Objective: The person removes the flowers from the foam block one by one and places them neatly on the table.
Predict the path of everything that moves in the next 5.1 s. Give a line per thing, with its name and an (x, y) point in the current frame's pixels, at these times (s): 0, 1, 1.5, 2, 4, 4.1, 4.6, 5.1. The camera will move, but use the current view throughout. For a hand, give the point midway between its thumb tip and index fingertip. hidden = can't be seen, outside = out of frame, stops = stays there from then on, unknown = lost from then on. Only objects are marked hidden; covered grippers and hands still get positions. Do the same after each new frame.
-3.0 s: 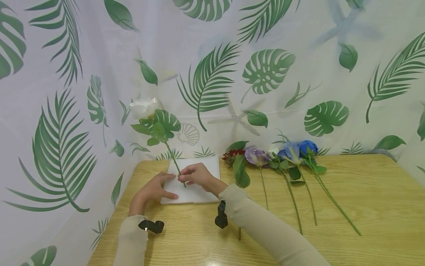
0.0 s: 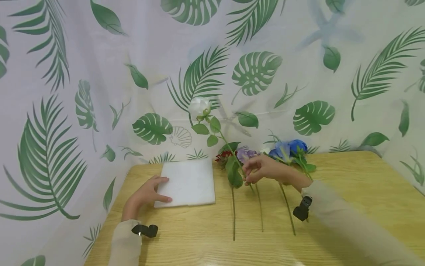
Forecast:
white rose with green leafy stem: (224, 140) (293, 134) (322, 138) (329, 146) (342, 161) stops
right hand: (249, 173) (304, 170) (330, 172) (342, 178) (357, 186) (357, 186) unknown

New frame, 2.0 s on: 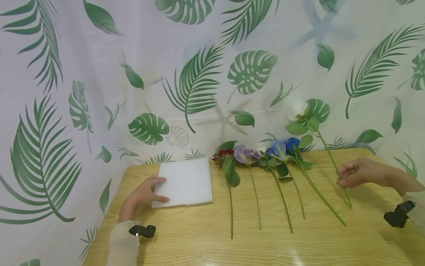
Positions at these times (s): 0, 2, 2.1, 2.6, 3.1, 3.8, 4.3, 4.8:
white rose with green leafy stem: (324, 143) (337, 158) (337, 158) (338, 159) (339, 160) (340, 169) stops
right hand: (337, 176) (352, 183) (352, 183) unknown

